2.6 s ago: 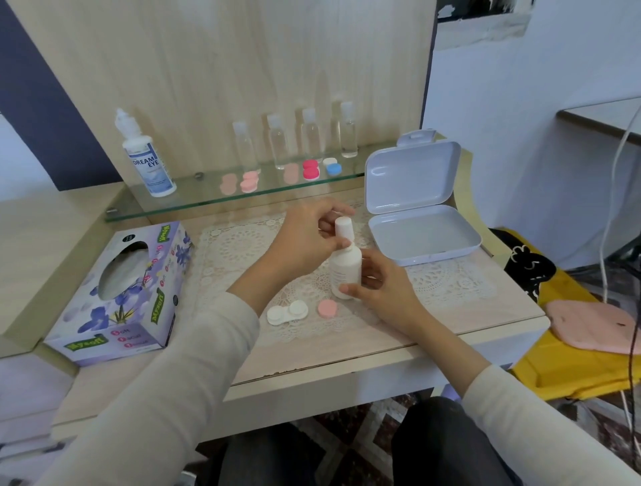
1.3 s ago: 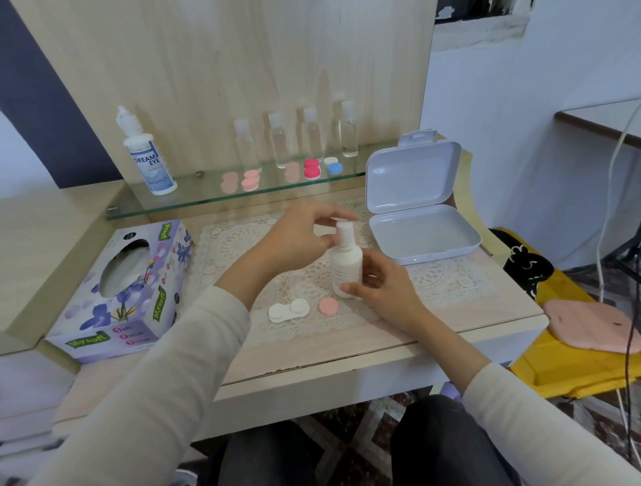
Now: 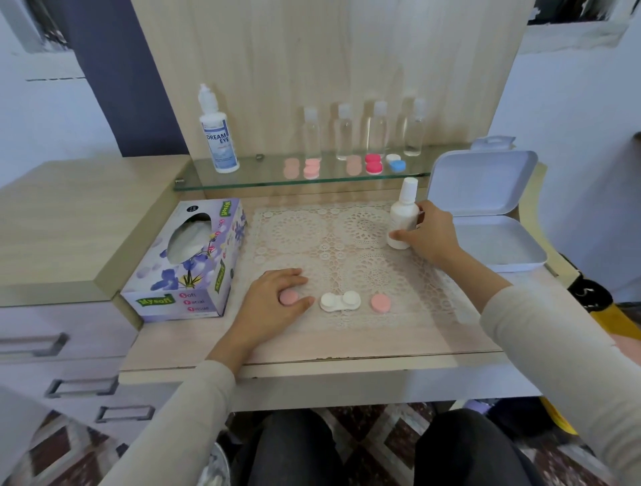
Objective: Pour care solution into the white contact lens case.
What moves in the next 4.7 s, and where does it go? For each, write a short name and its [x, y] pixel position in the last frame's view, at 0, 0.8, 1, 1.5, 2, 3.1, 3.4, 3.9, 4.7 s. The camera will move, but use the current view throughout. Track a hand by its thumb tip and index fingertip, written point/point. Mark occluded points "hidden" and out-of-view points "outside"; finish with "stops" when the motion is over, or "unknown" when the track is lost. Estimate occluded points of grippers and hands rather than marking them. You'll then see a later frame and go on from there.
opaque pink lens case cap: [289, 297] [285, 298] [285, 297] [330, 296] stops
opaque pink lens case cap: [381, 302] [381, 302] [381, 302] [381, 302] [381, 302] [381, 302] [381, 302] [373, 294] [352, 299]
left hand: [318, 300]/[310, 282] [293, 302]/[290, 291] [298, 301]/[289, 291] [344, 308]/[339, 286] [345, 306]/[330, 288] [336, 306]/[338, 289] stops
right hand: [389, 233]/[410, 211] [337, 302]/[347, 273] [333, 309]/[343, 282] [340, 303]/[341, 291] [340, 303]/[342, 291] [339, 303]/[341, 290] [348, 304]/[349, 281] [375, 289]/[364, 282] [354, 297]/[343, 292]

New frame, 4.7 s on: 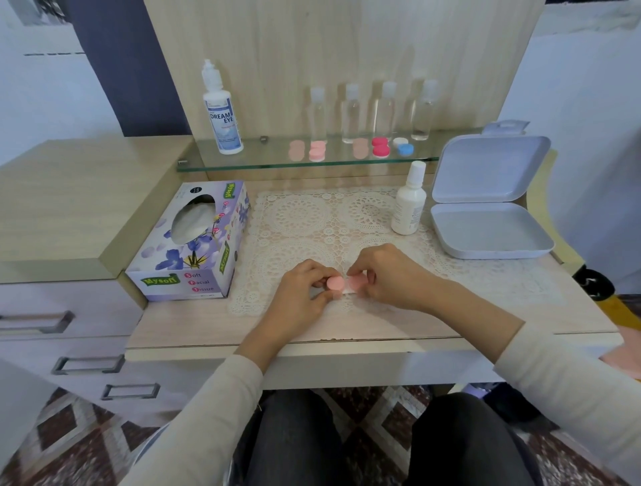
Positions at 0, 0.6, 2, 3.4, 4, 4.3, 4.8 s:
white contact lens case: [347, 288] [346, 290] [345, 258] [337, 154] stops
opaque pink lens case cap: [335, 284] [337, 284] [337, 249] [336, 144] stops
opaque pink lens case cap: [357, 283] [356, 285] [355, 258] [337, 151] stops
transparent contact lens case: [361, 150] [361, 150] [361, 150] hidden hidden [359, 147] [352, 232]
translucent pink lens case cap: [361, 143] [361, 143] [361, 143] hidden hidden hidden [342, 229]
translucent pink lens case cap: [361, 151] [361, 151] [361, 151] hidden hidden hidden [362, 234]
left hand: [341, 291]/[342, 271] [338, 289]/[341, 272] [307, 259]/[299, 241] [300, 259]/[295, 237] stops
right hand: [359, 281]/[348, 276] [350, 287]/[348, 280] [354, 255]/[347, 255] [351, 140]/[357, 142] [366, 147]/[358, 146] [362, 146]/[354, 140] [362, 240]/[353, 225]

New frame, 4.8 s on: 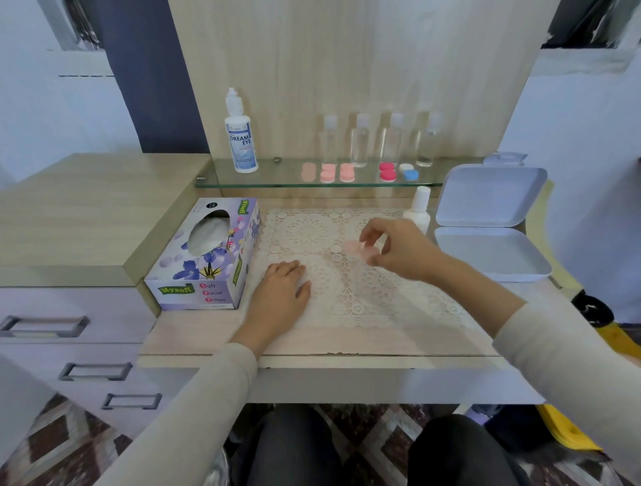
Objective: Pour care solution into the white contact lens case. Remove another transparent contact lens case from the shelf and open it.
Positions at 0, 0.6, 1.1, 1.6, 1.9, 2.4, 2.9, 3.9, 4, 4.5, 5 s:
transparent contact lens case: [361, 251] [361, 297] [362, 300] [363, 301] [363, 301] [364, 300] [364, 300] [360, 303] [359, 303] stops
translucent pink lens case cap: [352, 248] [350, 294] [350, 299] [351, 299] [351, 299] [352, 298] [334, 292] hidden hidden hidden hidden
translucent pink lens case cap: [370, 253] [371, 296] stops
left hand: [307, 277]/[302, 257] [305, 281]/[302, 267] [349, 300]/[360, 279] [363, 300]/[350, 285] [356, 304]/[361, 284] [346, 305]/[367, 274] [346, 299]/[338, 280] [356, 305]/[353, 290] stops
right hand: [369, 259]/[361, 244] [376, 300]/[360, 281] [368, 300]/[359, 292] [371, 300]/[364, 297] [369, 301]/[365, 300] [371, 303]/[368, 304] [369, 302]/[361, 292] [364, 303]/[374, 295] [367, 302]/[372, 294] [365, 300]/[372, 291] [360, 304]/[365, 290]

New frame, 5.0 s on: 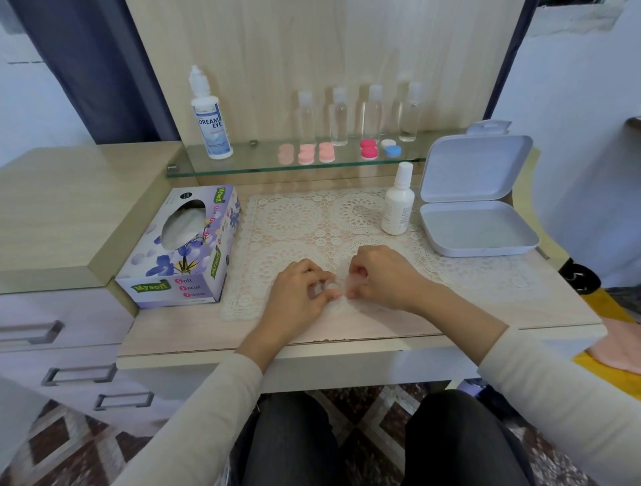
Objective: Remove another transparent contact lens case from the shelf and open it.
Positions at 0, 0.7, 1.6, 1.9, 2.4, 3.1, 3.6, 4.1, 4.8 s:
transparent contact lens case: [339, 289] [339, 287] [342, 284] [344, 283] [419, 245] hidden hidden hidden [393, 238]
translucent pink lens case cap: [354, 283] [358, 279] [375, 283] stops
left hand: [342, 288]/[336, 274] [340, 288]/[335, 273] [340, 287]/[335, 269] [343, 289]/[333, 264] [366, 263]/[358, 244] [394, 278]/[383, 252] [393, 278]/[381, 252] [392, 279]/[381, 253] [367, 271]/[359, 250]
right hand: [345, 289]/[351, 274] [362, 278]/[339, 275] [353, 286]/[349, 265] [348, 288]/[348, 271] [415, 253]/[421, 240] [486, 222]/[470, 207] [485, 227]/[465, 214] [481, 218]/[463, 203] [394, 241]/[397, 225]

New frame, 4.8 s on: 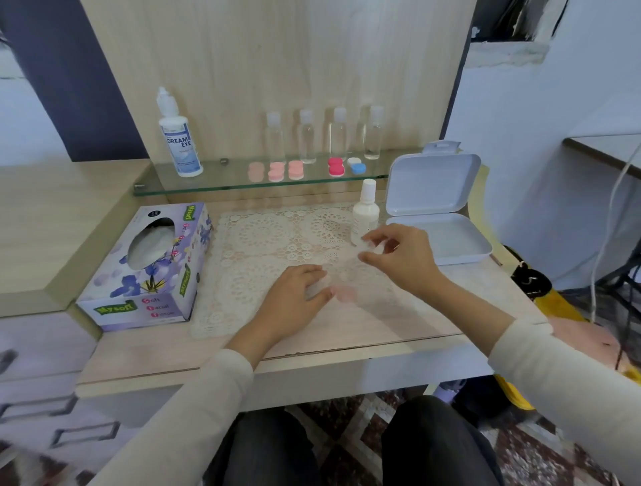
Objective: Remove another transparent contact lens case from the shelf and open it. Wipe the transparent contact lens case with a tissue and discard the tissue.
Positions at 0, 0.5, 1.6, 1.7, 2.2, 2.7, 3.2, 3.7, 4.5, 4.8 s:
transparent contact lens case: [359, 251] [316, 291] hidden hidden hidden hidden hidden hidden hidden hidden
white tissue: hidden hidden [162, 241] [162, 241] [161, 241] [150, 232] [222, 231] [267, 266] [283, 254] [282, 264]
left hand: [335, 283]/[328, 263] [292, 307]/[280, 276] [157, 250]/[167, 233] [159, 251]/[168, 238] [150, 239]/[149, 247] [129, 206]/[136, 209] [194, 196]/[202, 201] [241, 239]/[249, 233] [274, 249]/[269, 253] [265, 264]/[266, 255]
right hand: [359, 254]/[362, 238] [315, 294]/[319, 279] [244, 268]/[247, 255] [244, 268]/[245, 254] [243, 269]/[242, 249] [244, 269]/[243, 251] [220, 224]/[230, 221] [276, 252]/[290, 254] [276, 269]/[276, 261] [295, 267]/[283, 256]

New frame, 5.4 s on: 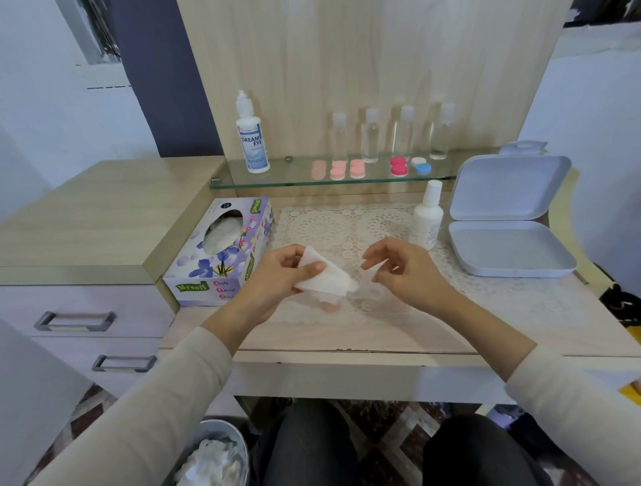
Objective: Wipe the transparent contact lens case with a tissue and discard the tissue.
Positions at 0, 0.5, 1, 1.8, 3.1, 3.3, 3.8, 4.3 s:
transparent contact lens case: hidden [359, 293] [373, 294] [372, 296] [367, 294] stops
white tissue: [325, 278] [320, 297] [342, 298] [344, 290] stops
left hand: [321, 263]/[321, 257] [330, 283]/[325, 270] [351, 287]/[349, 279] [357, 302]/[357, 289] [348, 292]/[349, 288] [345, 291]/[354, 289] [346, 291]/[351, 288] [345, 292]/[347, 292]
right hand: [377, 272]/[363, 260] [367, 292]/[361, 278] [375, 297]/[371, 293] [372, 300]/[370, 284] [372, 304]/[369, 293] stops

